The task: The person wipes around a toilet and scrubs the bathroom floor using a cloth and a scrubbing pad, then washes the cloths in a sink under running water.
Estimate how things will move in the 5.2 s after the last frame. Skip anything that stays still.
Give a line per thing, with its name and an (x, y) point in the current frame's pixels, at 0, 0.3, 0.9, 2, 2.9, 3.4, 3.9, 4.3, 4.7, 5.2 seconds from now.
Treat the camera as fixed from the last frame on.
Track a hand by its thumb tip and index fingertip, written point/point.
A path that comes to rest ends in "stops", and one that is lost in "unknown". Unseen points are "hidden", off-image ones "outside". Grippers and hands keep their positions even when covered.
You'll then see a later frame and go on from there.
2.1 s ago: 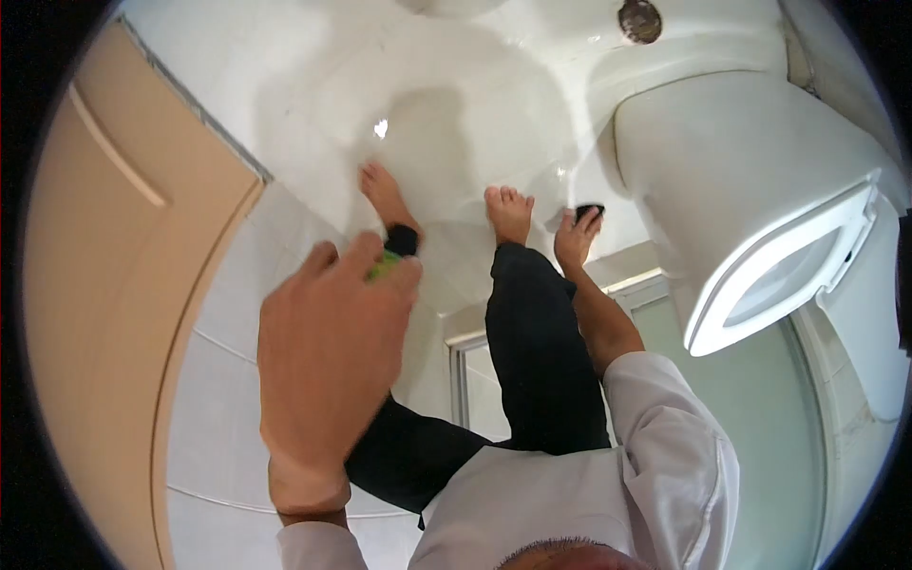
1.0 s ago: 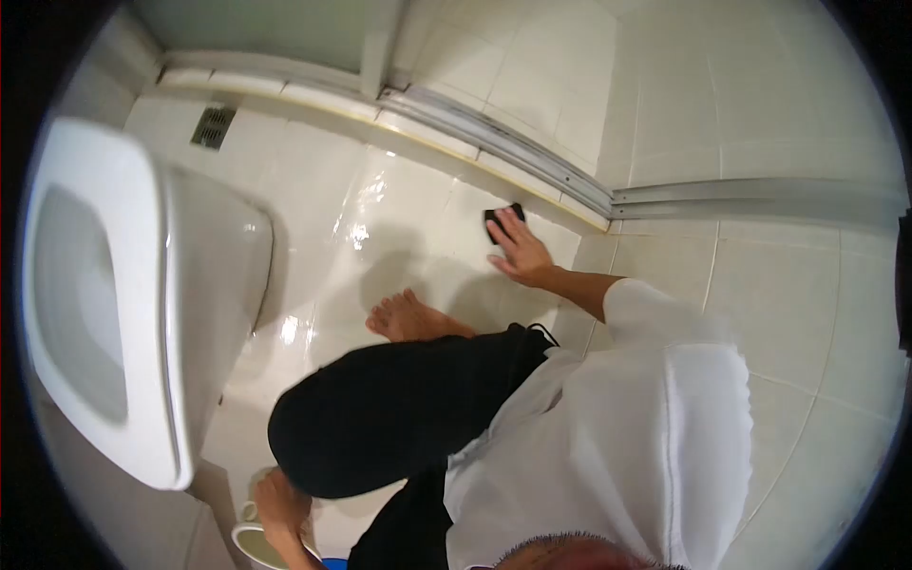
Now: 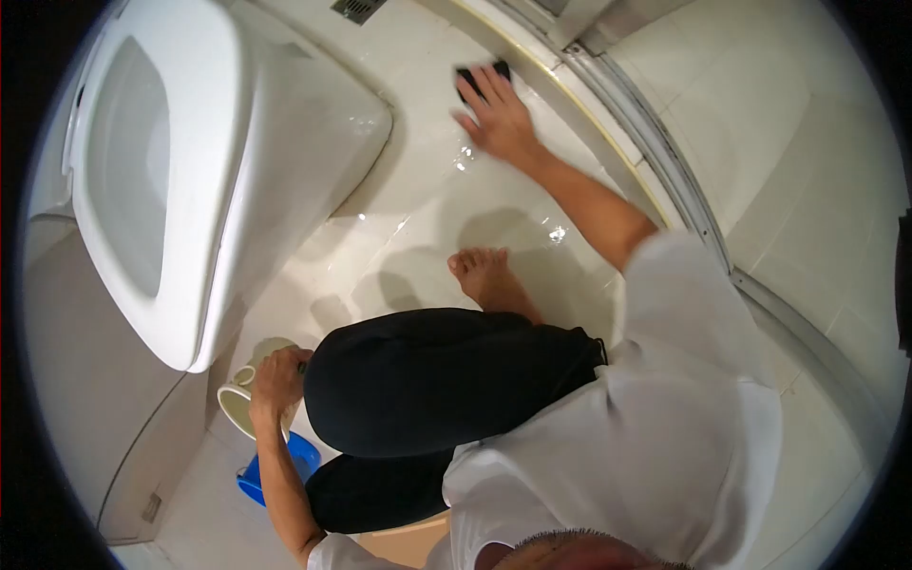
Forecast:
black scrubbing pad: (483, 81) (423, 61) (469, 79) (548, 189) (562, 201) (661, 284) (550, 274) (449, 224) (375, 246) (346, 258)
green cloth: (302, 366) (301, 382) (299, 373) hidden hidden hidden (306, 359) (330, 380) (299, 348) (368, 425)
left hand: (311, 364)/(313, 354) (305, 379)/(306, 373) (302, 370)/(306, 361) (314, 354)/(314, 345) (307, 361)/(304, 350) (291, 358)/(290, 347) (304, 361)/(306, 357) (316, 390)/(317, 386) (271, 368)/(270, 366) (352, 447)/(346, 443)
right hand: (460, 111)/(462, 78) (415, 91)/(410, 66) (472, 102)/(465, 76) (539, 216)/(532, 189) (552, 236)/(549, 206) (643, 264)/(673, 269) (541, 301)/(529, 269) (458, 248)/(435, 229) (401, 267)/(383, 271) (365, 269)/(346, 269)

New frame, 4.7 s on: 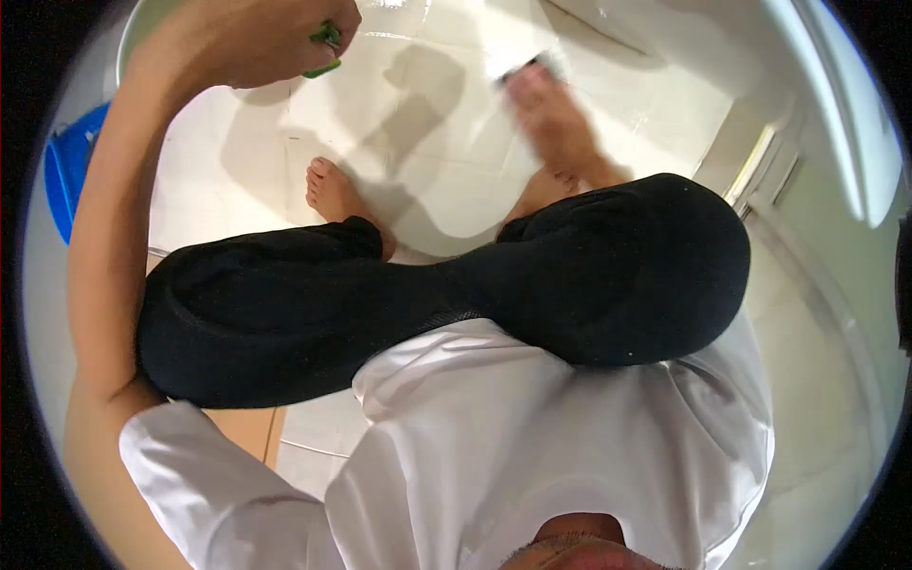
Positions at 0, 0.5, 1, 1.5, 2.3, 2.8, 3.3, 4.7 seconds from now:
black scrubbing pad: (527, 78) (486, 43) (387, 282) (349, 71) hidden hidden (294, 140) (215, 228)
green cloth: (325, 47) (272, 217) (289, 234) (298, 243) (245, 163) (196, 61) (214, 57) hidden
left hand: (328, 33)/(325, 27) (255, 247)/(247, 234) (293, 272)/(286, 270) (266, 243)/(260, 246) unknown
right hand: (515, 118)/(499, 98) (477, 70)/(463, 46) (405, 288)/(393, 292) (348, 96)/(335, 66) unknown

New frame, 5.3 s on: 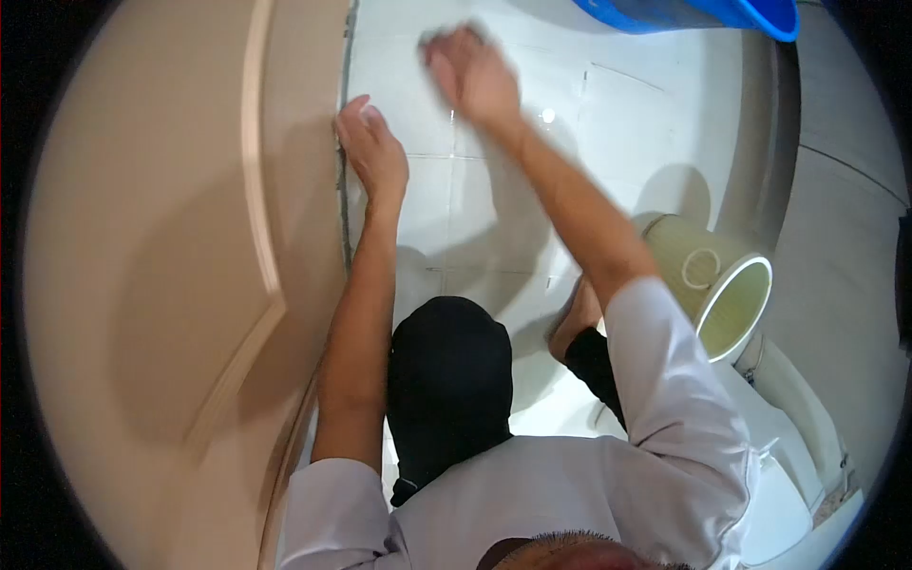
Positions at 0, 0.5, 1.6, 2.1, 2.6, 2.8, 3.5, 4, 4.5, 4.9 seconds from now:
black scrubbing pad: (452, 50) (472, 147) outside (506, 64) (542, 168) (547, 183) (572, 186) (590, 44) outside outside
blue plastic bucket: (691, 14) (691, 14) (691, 14) (691, 14) (691, 14) (691, 14) outside outside stops
left hand: (381, 108)/(369, 95) (414, 110)/(394, 94) (408, 114)/(392, 99) (409, 116)/(394, 101) (420, 100)/(407, 92) outside outside (510, 54)/(477, 47) (533, 60)/(492, 28) (534, 56)/(491, 33)
right hand: (444, 67)/(439, 56) (458, 174)/(447, 144) outside outside (517, 176)/(520, 145) (520, 198)/(528, 166) (546, 200)/(556, 170) (572, 55)/(572, 29) outside outside

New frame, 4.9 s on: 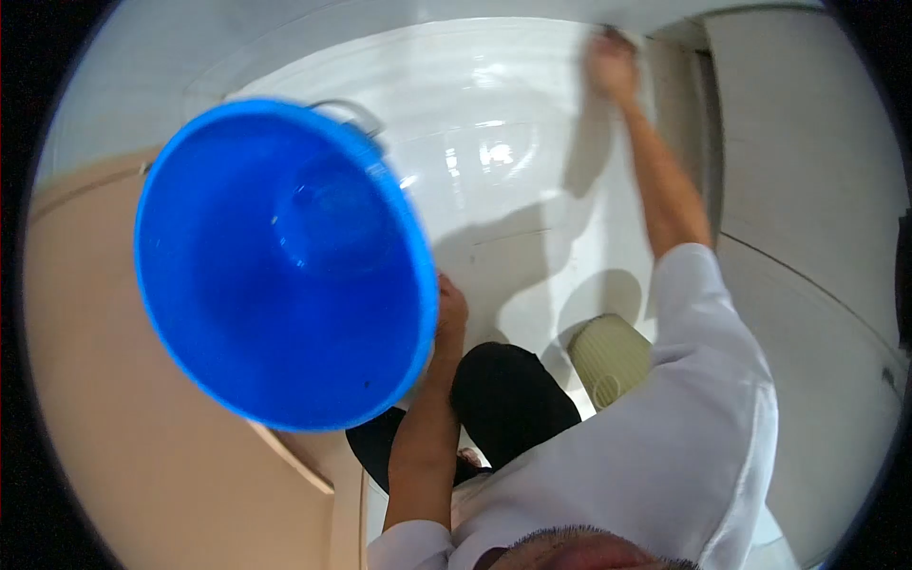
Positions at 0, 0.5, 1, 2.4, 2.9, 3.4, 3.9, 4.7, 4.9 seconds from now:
black scrubbing pad: (610, 38) (696, 85) hidden (491, 199) (541, 162) (467, 313) (552, 276) (658, 226) (662, 234)
cream plastic pail: (610, 362) (610, 362) (610, 362) (610, 362) (610, 362) (610, 362) (617, 352) (580, 245) (580, 245)
left hand: (434, 263)/(391, 261) (433, 265)/(388, 265) (431, 265)/(383, 266) (432, 262)/(389, 256) (425, 269)/(384, 263) (623, 368)/(603, 332) (605, 365)/(597, 341) (498, 274)/(471, 250) (501, 286)/(488, 259)
right hand: (584, 36)/(585, 35) (685, 87)/(693, 78) (647, 63)/(653, 53) (515, 238)/(488, 227) (518, 194)/(512, 168) (456, 341)/(450, 329) (484, 370)/(475, 355) (641, 225)/(652, 206) (676, 135)/(680, 119)

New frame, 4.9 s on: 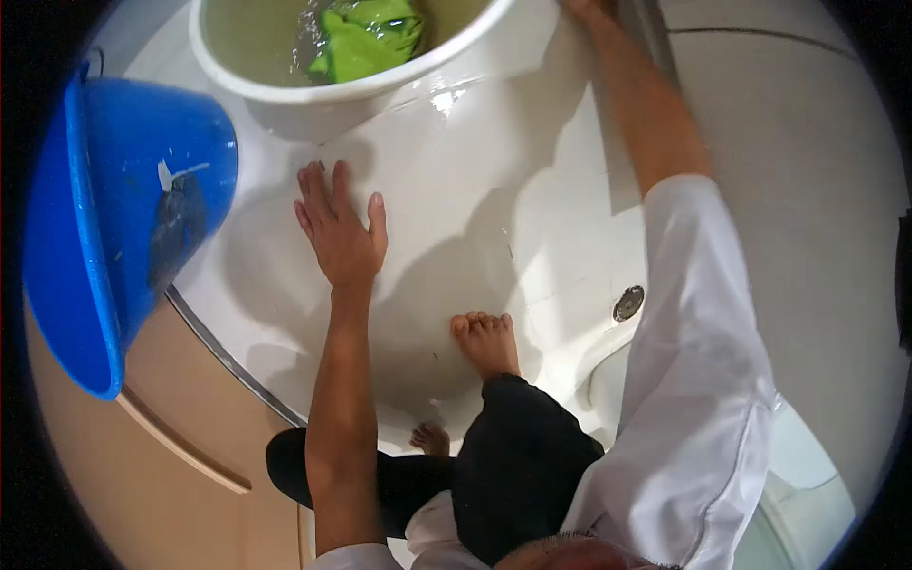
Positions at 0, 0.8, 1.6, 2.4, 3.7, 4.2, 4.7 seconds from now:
black scrubbing pad: (599, 86) (636, 128) (550, 267) (731, 243) (668, 202) (666, 247) hidden
left hand: (373, 192)/(339, 160) (384, 189)/(350, 156) (380, 182)/(350, 149) (588, 240)/(589, 205) (576, 238)/(576, 202) (579, 241)/(578, 207) unknown
right hand: outside (610, 139)/(616, 131) (550, 282)/(550, 261) (734, 218)/(739, 223) (664, 201)/(670, 192) (668, 239)/(678, 232) unknown

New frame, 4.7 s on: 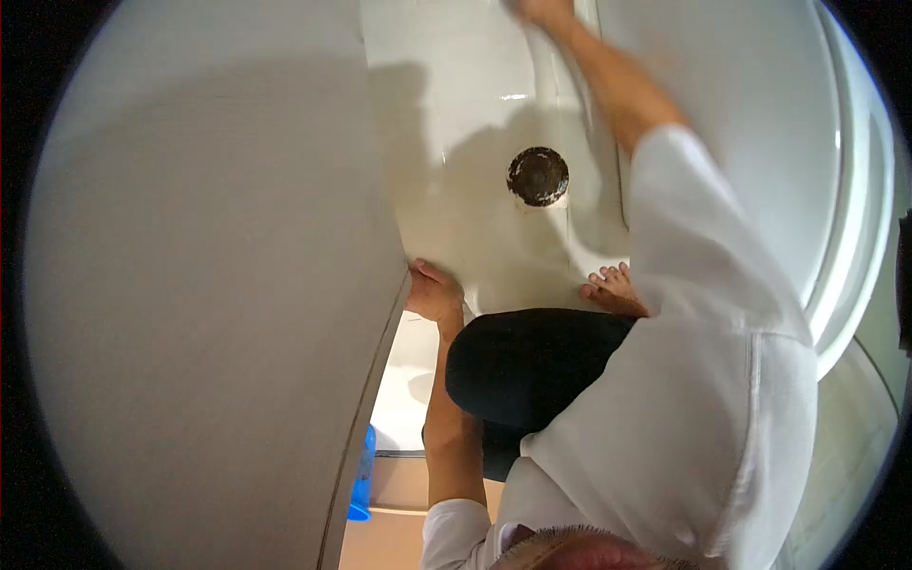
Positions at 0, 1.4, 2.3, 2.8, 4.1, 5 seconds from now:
black scrubbing pad: hidden (540, 18) (434, 47) (379, 50) (375, 96) (526, 170)

